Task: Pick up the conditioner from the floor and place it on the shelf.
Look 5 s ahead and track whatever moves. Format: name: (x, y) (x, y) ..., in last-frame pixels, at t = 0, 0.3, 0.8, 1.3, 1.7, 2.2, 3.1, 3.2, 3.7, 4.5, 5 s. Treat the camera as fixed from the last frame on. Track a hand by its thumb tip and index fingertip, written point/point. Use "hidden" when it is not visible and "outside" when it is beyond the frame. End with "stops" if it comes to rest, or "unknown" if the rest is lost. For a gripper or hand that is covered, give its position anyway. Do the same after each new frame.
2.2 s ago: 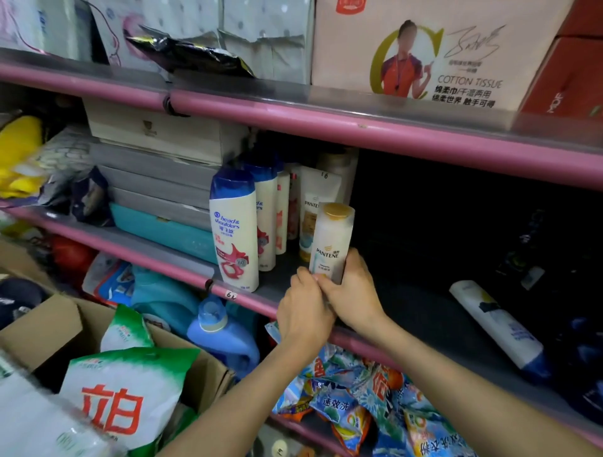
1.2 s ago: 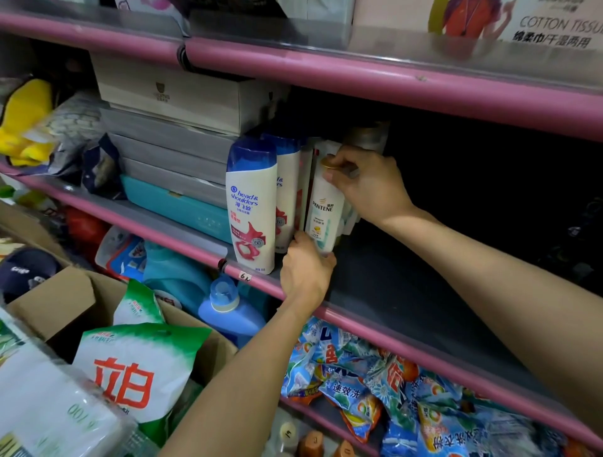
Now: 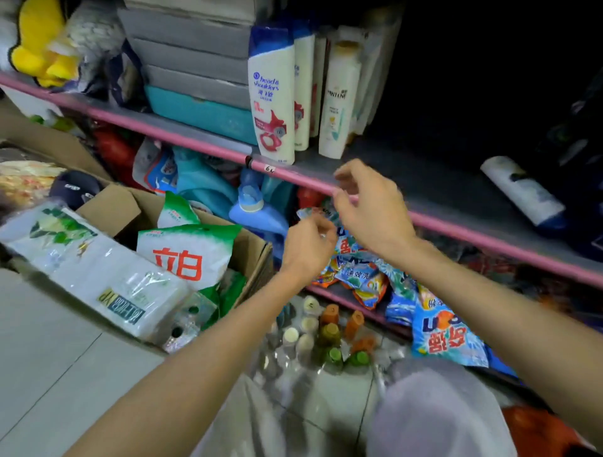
white Pantene bottle with gold cap: (288, 347) (289, 350) (290, 354) (290, 357) (291, 367) (312, 341) (396, 138) (399, 178) (361, 60) (313, 84) (319, 103)
white Pantene bottle with gold cap: (303, 352) (303, 352) (303, 352) (308, 360) (324, 361) (398, 291) (470, 174) (465, 192) (465, 192) (465, 192) (481, 201)
left hand: (330, 232)/(334, 233) (293, 334)/(292, 327) (294, 358)/(295, 324) (287, 349)/(292, 338) (298, 346)/(299, 326) (304, 276)/(306, 247) (380, 99)/(396, 41) (397, 135)/(420, 83) (323, 126)/(313, 103) (335, 145)/(307, 130) (332, 149)/(306, 138)
right hand: (336, 188)/(337, 176) (312, 318)/(311, 308) (311, 351)/(299, 328) (322, 359)/(309, 338) (323, 353)/(338, 347) (463, 303)/(466, 325) (482, 194)/(472, 196) (416, 207)/(425, 176) (341, 98)/(366, 50) (317, 33)/(334, 60) (423, 175)/(430, 161)

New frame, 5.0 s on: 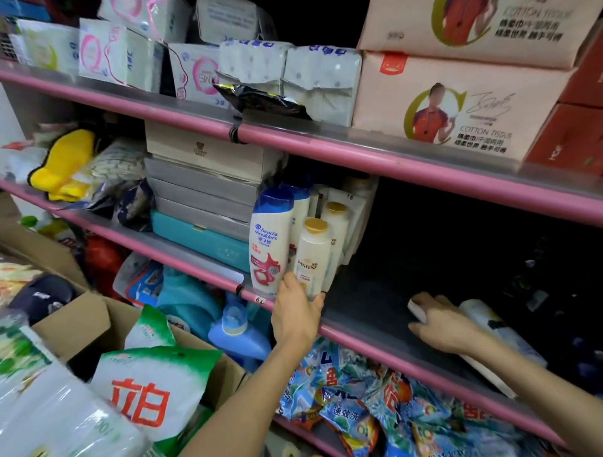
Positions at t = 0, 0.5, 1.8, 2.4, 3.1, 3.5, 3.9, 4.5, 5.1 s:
right hand: (407, 321)/(412, 305) (321, 268)/(334, 248) (315, 290)/(319, 266) (334, 254)/(342, 245) (323, 272)/(333, 256) (314, 289)/(322, 264) (314, 282)/(318, 264) (328, 263)/(333, 247) (346, 251)/(359, 238)

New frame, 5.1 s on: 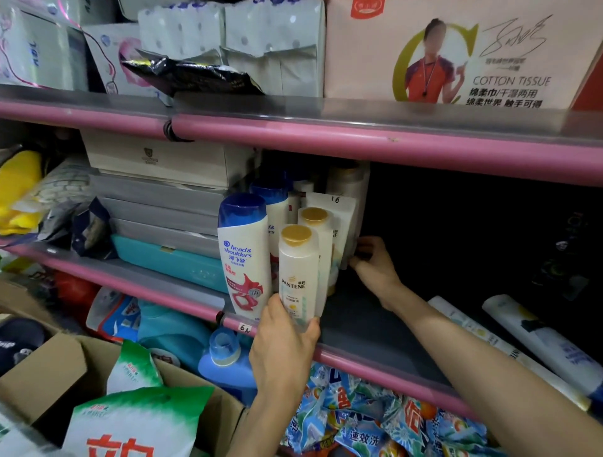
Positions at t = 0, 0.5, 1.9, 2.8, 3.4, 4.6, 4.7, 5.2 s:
left hand: (317, 313)/(288, 300) (330, 333)/(282, 300) (325, 318)/(287, 298) (328, 331)/(288, 302) (327, 331)/(287, 301) (324, 323)/(288, 298) stops
right hand: (342, 255)/(356, 238) (335, 243)/(348, 231) (328, 262)/(337, 242) (349, 232)/(356, 221) (347, 242)/(348, 231) (323, 279)/(321, 257) (324, 277)/(323, 259) (327, 277)/(331, 259)

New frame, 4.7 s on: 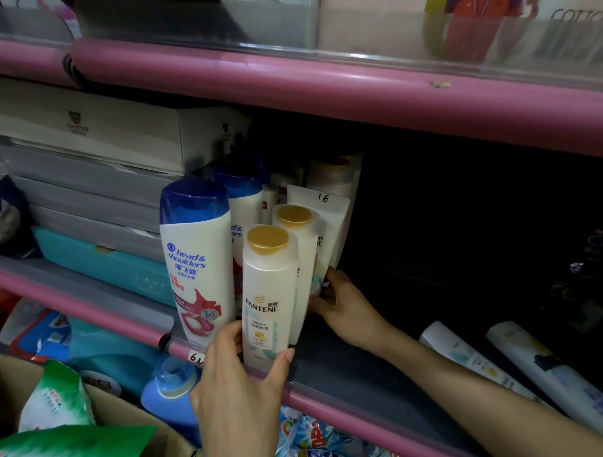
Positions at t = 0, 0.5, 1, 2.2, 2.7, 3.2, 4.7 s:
white Pantene bottle with gold cap: (481, 367) (481, 367) (528, 417) (539, 360) (395, 348) (341, 334) (346, 312)
left hand: (300, 356)/(255, 321) (294, 355)/(251, 322) (434, 436)/(398, 379) (489, 359)/(435, 329) (379, 393)/(339, 366) (333, 380)/(299, 370) outside
right hand: (303, 294)/(302, 271) (307, 293)/(313, 272) (517, 417)/(511, 358) (475, 348)/(504, 268) (356, 351)/(381, 322) (312, 337)/(337, 308) outside

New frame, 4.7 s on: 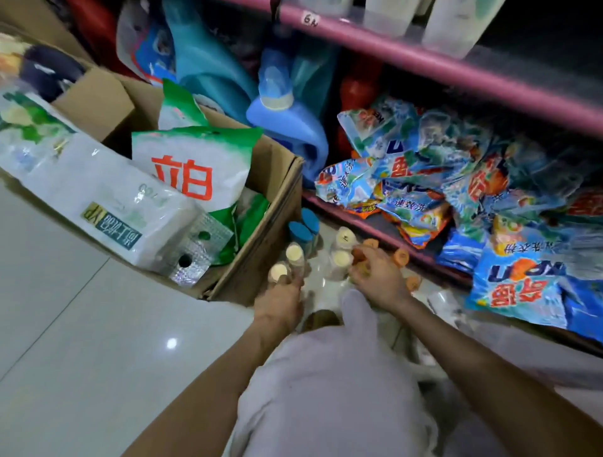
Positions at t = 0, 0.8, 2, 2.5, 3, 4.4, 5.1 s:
white Pantene bottle with gold cap: (459, 23) (459, 23) (459, 23) (459, 23) (459, 23) outside outside
white Pantene bottle with gold cap: hidden (292, 305) hidden hidden hidden outside outside
white Pantene bottle with gold cap: (338, 266) (341, 268) outside outside stops
left hand: (302, 300)/(300, 273) (289, 298)/(284, 280) outside unknown
right hand: (352, 268)/(351, 249) (346, 263)/(352, 249) outside unknown

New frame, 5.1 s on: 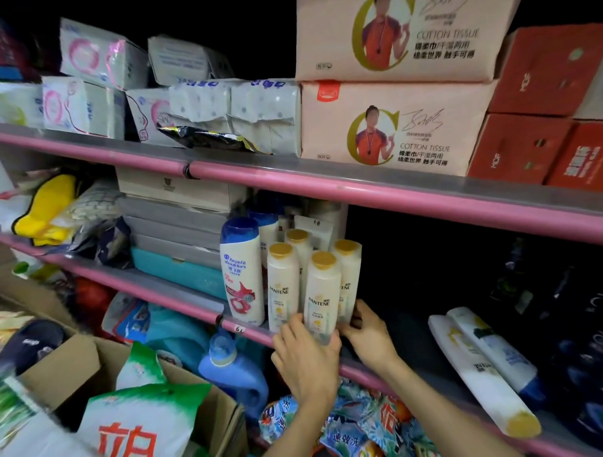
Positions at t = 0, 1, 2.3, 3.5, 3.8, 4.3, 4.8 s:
white Pantene bottle with gold cap: (481, 373) (481, 373) (476, 337) (443, 316) (424, 305) (400, 312) (374, 282)
left hand: (335, 329)/(304, 317) (336, 335)/(303, 322) (489, 367)/(463, 338) (465, 343)/(420, 310) (446, 333)/(404, 306) (362, 343)/(328, 317) (336, 328)/(301, 311)
right hand: (333, 321)/(337, 303) (347, 330)/(350, 309) (480, 342)/(487, 300) (447, 284)/(438, 274) (426, 283)/(422, 271) (387, 341)/(399, 322) (363, 314)/(378, 305)

